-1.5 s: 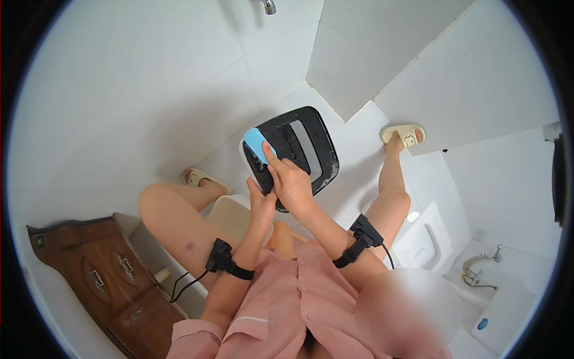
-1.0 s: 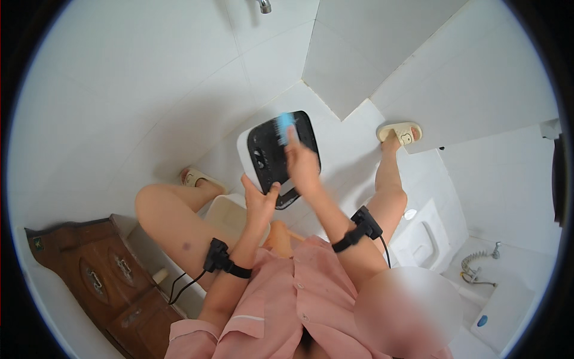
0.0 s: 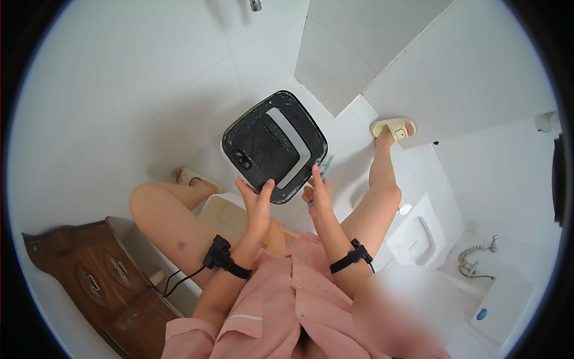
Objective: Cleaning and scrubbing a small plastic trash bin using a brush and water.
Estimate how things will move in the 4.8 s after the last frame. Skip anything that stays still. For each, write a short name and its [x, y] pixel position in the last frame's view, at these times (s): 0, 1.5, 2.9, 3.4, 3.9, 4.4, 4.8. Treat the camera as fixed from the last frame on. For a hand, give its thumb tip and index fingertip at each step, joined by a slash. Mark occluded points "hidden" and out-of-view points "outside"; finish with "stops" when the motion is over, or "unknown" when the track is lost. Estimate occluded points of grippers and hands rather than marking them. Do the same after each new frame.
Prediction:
black and white bin lid: [274, 147] [281, 161] [292, 171] [282, 163] [277, 164] [274, 156] [274, 152]
blue scrub brush: [324, 170] [260, 146] [323, 129] [312, 122] [297, 147] [278, 187] [306, 165]
left hand: [270, 178]/[251, 170] [268, 188]/[245, 167] [273, 187]/[255, 160] [264, 182]/[240, 157] [266, 175]/[241, 149] [257, 169]/[235, 150] [255, 166]/[230, 148]
right hand: [313, 165]/[315, 168] [281, 157]/[276, 138] [332, 150]/[318, 130] [318, 150]/[314, 127] [313, 161]/[300, 143] [293, 205]/[285, 183] [315, 187]/[309, 166]

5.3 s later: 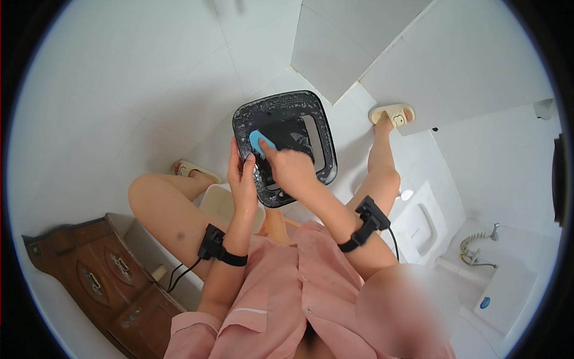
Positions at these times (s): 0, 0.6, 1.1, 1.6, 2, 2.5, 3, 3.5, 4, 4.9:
black and white bin lid: [284, 145] [272, 146] [303, 139] [286, 133] [271, 136] [278, 143] [283, 143] [278, 142] [274, 129] [300, 136]
blue scrub brush: [263, 145] [281, 137] [333, 172] [338, 177] [262, 153] [296, 110] [271, 148] [317, 109] [333, 157] [336, 172]
left hand: [250, 155]/[236, 138] [259, 155]/[237, 131] [256, 141]/[235, 132] [222, 140]/[241, 126] [211, 138]/[232, 133] [224, 135]/[244, 135] [227, 137]/[246, 135] [222, 139]/[240, 133] [212, 144]/[229, 128] [276, 161]/[246, 144]
right hand: [275, 163]/[265, 145] [286, 148]/[287, 129] [331, 139]/[322, 143] [336, 153]/[323, 150] [287, 167]/[276, 147] [299, 137]/[300, 109] [289, 163]/[289, 137] [315, 136]/[321, 111] [334, 146]/[329, 144] [351, 144]/[336, 135]

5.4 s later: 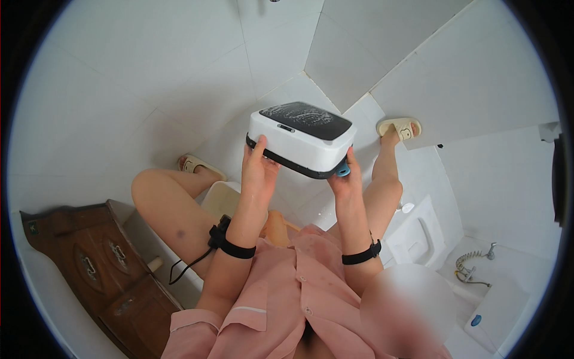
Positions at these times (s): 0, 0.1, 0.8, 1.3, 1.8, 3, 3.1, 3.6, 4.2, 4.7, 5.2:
black and white bin lid: [301, 138] [296, 141] [279, 135] [284, 140] [296, 144] [299, 144] [298, 145] [294, 142] [288, 153] [300, 171] [318, 162]
blue scrub brush: [343, 169] [340, 169] [336, 175] [301, 143] [285, 127] [283, 123] [289, 118] [326, 100] [329, 134] [297, 174] [348, 125]
left hand: [264, 136]/[261, 129] [263, 132]/[269, 128] [249, 131]/[262, 132] [241, 134]/[260, 129] [251, 130]/[269, 130] [244, 132]/[265, 128] [244, 134]/[265, 130] [260, 128]/[274, 139] [274, 125]/[295, 134] [269, 139]/[295, 158] [285, 144]/[284, 166]
right hand: [351, 148]/[341, 143] [346, 151]/[337, 147] [336, 174]/[332, 172] [317, 159]/[318, 136] [310, 147]/[311, 120] [313, 148]/[310, 121] [306, 148]/[300, 120] [329, 127]/[334, 101] [334, 149]/[334, 136] [304, 166]/[314, 166] [352, 127]/[351, 130]

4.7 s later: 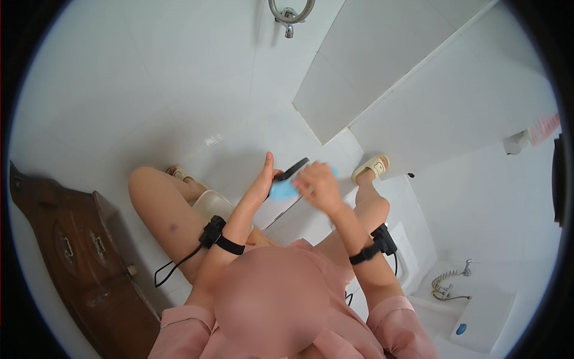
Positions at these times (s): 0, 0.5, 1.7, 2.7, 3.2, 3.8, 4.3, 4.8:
black and white bin lid: [289, 188] [307, 180] [294, 169] [287, 160] [285, 158] [299, 161] [299, 156] [310, 163]
blue scrub brush: [289, 188] [334, 152] [331, 153] [298, 170] [307, 162] [293, 163] [313, 187] [349, 143]
left hand: [266, 156]/[284, 177] [281, 162]/[276, 181] [265, 142]/[273, 155] [239, 146]/[258, 149] [242, 146]/[256, 148] [258, 145]/[266, 160] [266, 152]/[276, 148] [294, 150]/[291, 160]
right hand: [296, 181]/[304, 182] [337, 154]/[335, 157] [338, 153]/[333, 152] [320, 150]/[318, 158] [319, 152]/[318, 161] [322, 147]/[323, 157] [323, 165]/[309, 167] [348, 149]/[342, 151]

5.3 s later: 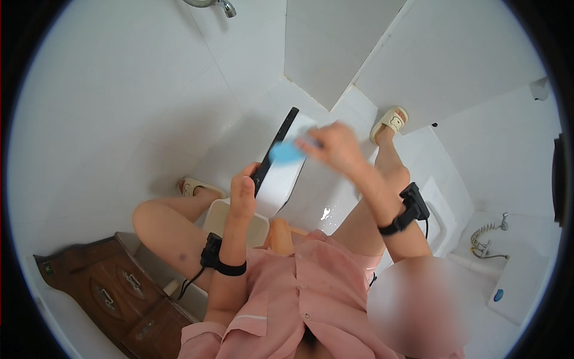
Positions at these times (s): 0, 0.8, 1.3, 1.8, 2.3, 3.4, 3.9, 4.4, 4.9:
black and white bin lid: [283, 164] [273, 159] [273, 148] [276, 162] [272, 167] [280, 170] [280, 167] [271, 159] [280, 127]
blue scrub brush: [291, 151] [274, 143] [326, 121] [296, 135] [300, 131] [331, 123] [338, 124] [335, 150] [342, 132]
left hand: [248, 180]/[266, 171] [219, 164]/[238, 153] [219, 165]/[237, 150] [236, 157]/[258, 164] [225, 165]/[243, 172] [218, 162]/[236, 170] [221, 157]/[240, 166] [279, 206]/[274, 200] [257, 176]/[238, 148]
right hand: [304, 139]/[321, 143] [286, 139]/[296, 146] [331, 118]/[322, 133] [305, 137]/[313, 139] [300, 139]/[309, 149] [328, 129]/[343, 133] [344, 122]/[353, 130] [332, 146]/[327, 154] [341, 144]/[340, 135]

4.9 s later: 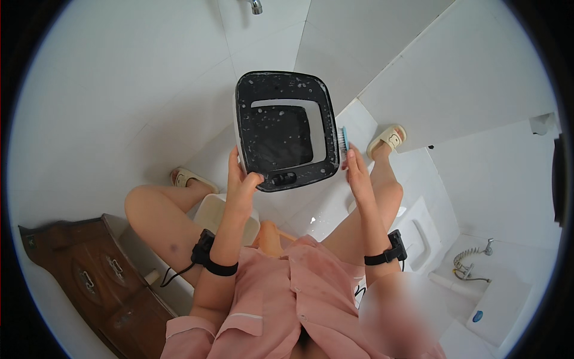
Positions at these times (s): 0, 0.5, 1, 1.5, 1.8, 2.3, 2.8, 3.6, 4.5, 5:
black and white bin lid: [287, 131] [286, 144] [292, 147] [304, 158] [296, 154] [265, 141] [311, 167] [309, 173] stops
blue scrub brush: [344, 144] [284, 158] [284, 173] [289, 117] [320, 123] [286, 161] [294, 172] [289, 26] [270, 70] [273, 73]
cream plastic trash bin: [220, 218] [220, 218] [220, 218] [220, 218] [220, 218] [220, 218] [231, 215] [266, 123] [270, 113] [270, 113]
left hand: [258, 176]/[242, 146] [259, 185]/[245, 150] [259, 179]/[249, 149] [268, 190]/[261, 150] [267, 188]/[255, 150] [252, 156]/[234, 138] [216, 187]/[213, 177] [240, 140]/[242, 143] [254, 60]/[261, 64] [267, 64]/[269, 74]
right hand: [342, 155]/[341, 146] [297, 167]/[291, 150] [296, 178]/[286, 167] [294, 140]/[293, 117] [316, 140]/[318, 122] [286, 183]/[298, 156] [300, 187]/[308, 177] [285, 45]/[289, 38] [261, 61]/[259, 61] [268, 68]/[264, 67]

